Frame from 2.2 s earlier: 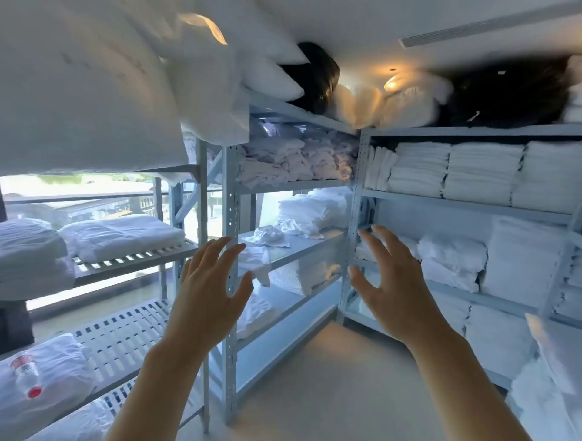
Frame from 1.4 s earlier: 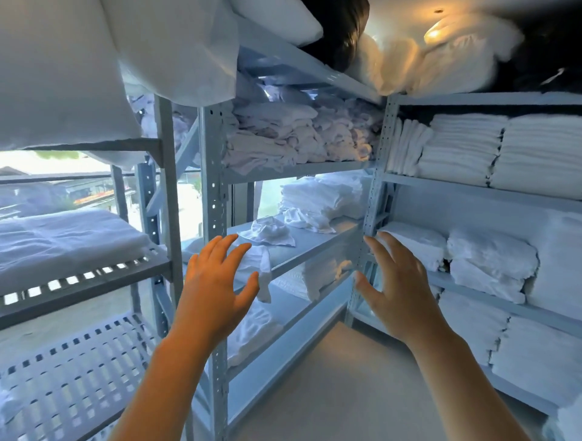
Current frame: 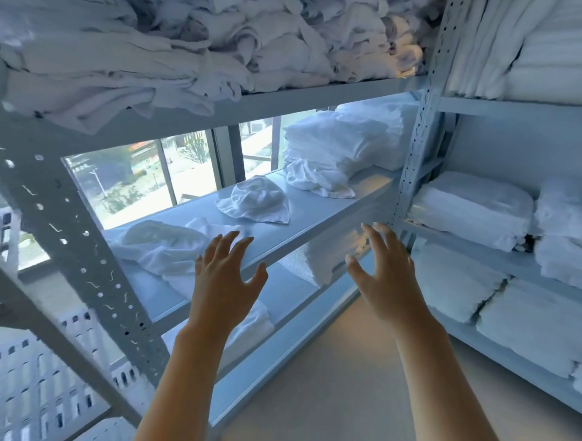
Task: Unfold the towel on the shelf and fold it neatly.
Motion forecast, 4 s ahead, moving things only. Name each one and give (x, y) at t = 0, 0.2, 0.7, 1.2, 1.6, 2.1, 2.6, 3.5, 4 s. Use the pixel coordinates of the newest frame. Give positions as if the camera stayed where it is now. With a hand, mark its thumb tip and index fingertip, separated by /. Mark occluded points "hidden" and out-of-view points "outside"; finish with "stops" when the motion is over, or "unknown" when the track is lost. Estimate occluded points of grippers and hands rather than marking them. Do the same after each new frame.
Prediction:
white hand towel: (256, 201) (256, 201) (256, 201) (256, 201) (256, 201) (259, 204) (266, 217) (277, 223) (271, 205)
left hand: (263, 263)/(251, 240) (263, 252)/(252, 233) (251, 212)/(243, 204) (232, 215)/(221, 207) (245, 234)/(229, 227) (249, 243)/(236, 235) (264, 238)/(247, 227) (293, 226)/(281, 207) (284, 203)/(275, 192)
right hand: (349, 256)/(363, 224) (336, 244)/(346, 217) (300, 203)/(306, 185) (274, 187)/(275, 173) (261, 201)/(259, 188) (251, 210)/(242, 192) (271, 228)/(259, 217) (291, 221)/(282, 205) (284, 200)/(279, 187)

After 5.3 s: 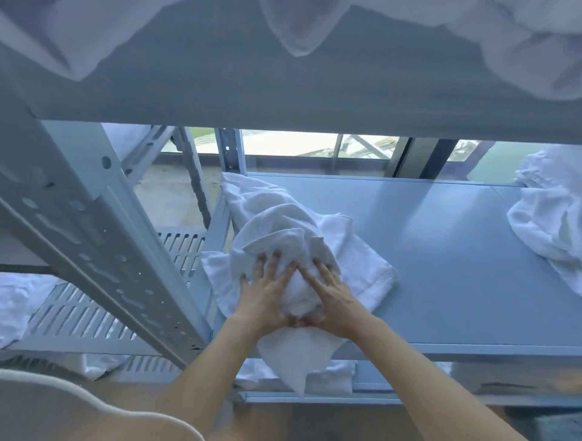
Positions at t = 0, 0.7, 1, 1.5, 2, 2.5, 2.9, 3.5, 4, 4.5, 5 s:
white hand towel: (277, 282) (262, 248) stops
white hand towel: (550, 227) (550, 227) (550, 227) (556, 241) (525, 250) (461, 275) (453, 281) (459, 266) (468, 269) (462, 287) (459, 298)
left hand: (304, 319)/(293, 257) (363, 288)/(351, 242) (451, 289)/(445, 245) (580, 301)/(577, 258) (566, 299)/(561, 256) (501, 301)/(505, 263) (461, 293)/(478, 269) (459, 284)/(472, 276) (521, 299)/(514, 268) (500, 317)/(499, 305) (516, 312)/(519, 272)
right hand: (295, 321)/(302, 262) (356, 287)/(361, 245) (461, 282)/(471, 244) outside (566, 286)/(571, 256) (523, 324)/(513, 290) (543, 299)/(533, 282) (515, 292)/(505, 266) (542, 335)/(529, 304) (552, 302)/(561, 262) (549, 304)/(531, 280)

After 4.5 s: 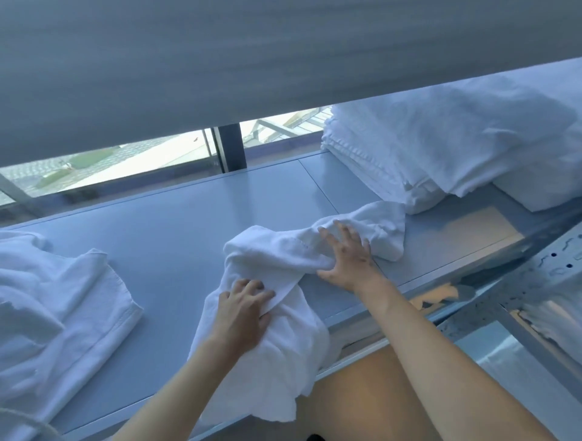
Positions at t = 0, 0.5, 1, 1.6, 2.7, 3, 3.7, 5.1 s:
white hand towel: (282, 273) (282, 285) (311, 256) (267, 281) (293, 301) (294, 320) (315, 308) (289, 314)
left hand: (269, 311)/(274, 296) (281, 301)/(279, 257) (298, 247)/(301, 225) (220, 308)/(212, 280) (260, 312)/(242, 297) (272, 344)/(243, 333) (298, 316)/(277, 301) (258, 305)/(237, 281)
right hand: (317, 274)/(321, 230) (318, 277)/(301, 257) (376, 209)/(363, 191) (252, 280)/(253, 262) (315, 294)/(308, 266) (336, 321)/(327, 298) (337, 290)/(329, 265) (328, 281)/(321, 256)

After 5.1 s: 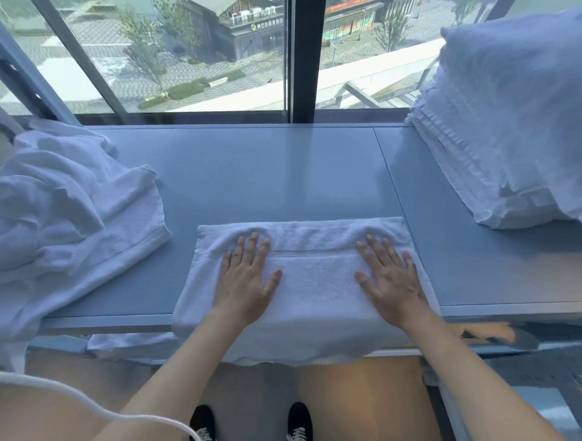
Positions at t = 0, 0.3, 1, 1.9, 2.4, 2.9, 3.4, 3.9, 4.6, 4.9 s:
white hand towel: (307, 289) (303, 267) (298, 262) (298, 245) (295, 249) (297, 246) (298, 248) (296, 252) (299, 270) (279, 323)
left hand: (277, 269)/(264, 238) (276, 211)/(264, 190) (278, 265)/(268, 235) (275, 206)/(267, 186) (293, 282)/(288, 249) (295, 282)/(288, 248) (284, 301)/(284, 272) (250, 305)/(242, 270) (222, 327)/(228, 316) (143, 390)/(175, 375)
right hand: (360, 271)/(362, 242) (347, 217)/(351, 196) (344, 207)/(349, 186) (338, 208)/(340, 185) (338, 208)/(341, 184) (317, 282)/(318, 250) (317, 276)/(319, 246) (346, 303)/(341, 269) (396, 323)/(380, 303) (438, 376)/(399, 351)

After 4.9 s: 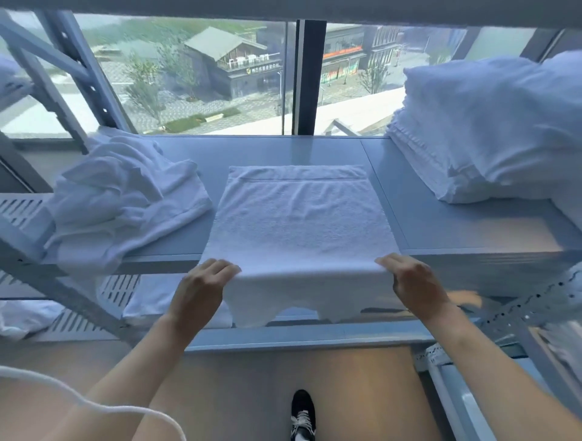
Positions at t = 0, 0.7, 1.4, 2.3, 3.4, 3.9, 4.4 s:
white hand towel: (302, 241) (321, 352) (451, 396) (343, 252) (328, 241) (326, 233) (322, 222)
left hand: (213, 281)/(234, 273) (195, 345)/(209, 338) (320, 317)/(335, 313) (243, 231)/(257, 224) (280, 232)/(284, 216) (302, 226)/(294, 209) (298, 203)/(293, 189)
right hand: (407, 277)/(382, 263) (484, 354)/(465, 342) outside/(571, 346) (437, 223)/(423, 216) (328, 232)/(328, 214) (324, 214)/(322, 195) (347, 226)/(347, 207)

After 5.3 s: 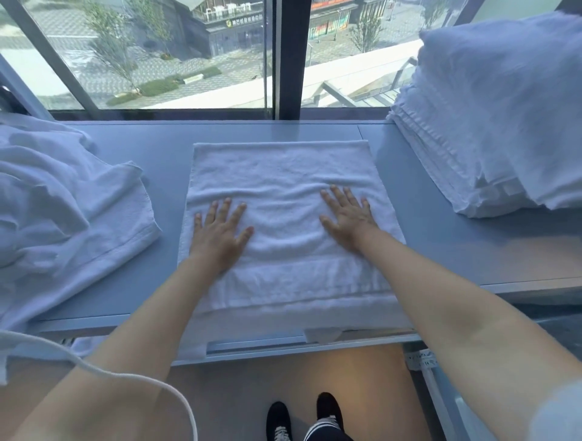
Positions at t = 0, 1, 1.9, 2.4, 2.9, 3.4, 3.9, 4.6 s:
white hand towel: (289, 232) (290, 212) (290, 209) (296, 210) (301, 212) (305, 201) (304, 206) (294, 237)
left hand: (249, 227)/(241, 203) (283, 265)/(284, 242) (293, 264)/(275, 249) (216, 267)/(233, 253) (212, 265)/(226, 254) (217, 265)/(229, 253) (271, 256)/(269, 238) (275, 264)/(265, 243)
right hand: (323, 217)/(326, 191) (304, 267)/(299, 239) (371, 244)/(367, 229) (394, 251)/(378, 230) (408, 262)/(389, 242) (414, 254)/(395, 236) (344, 260)/(338, 235) (352, 266)/(357, 238)

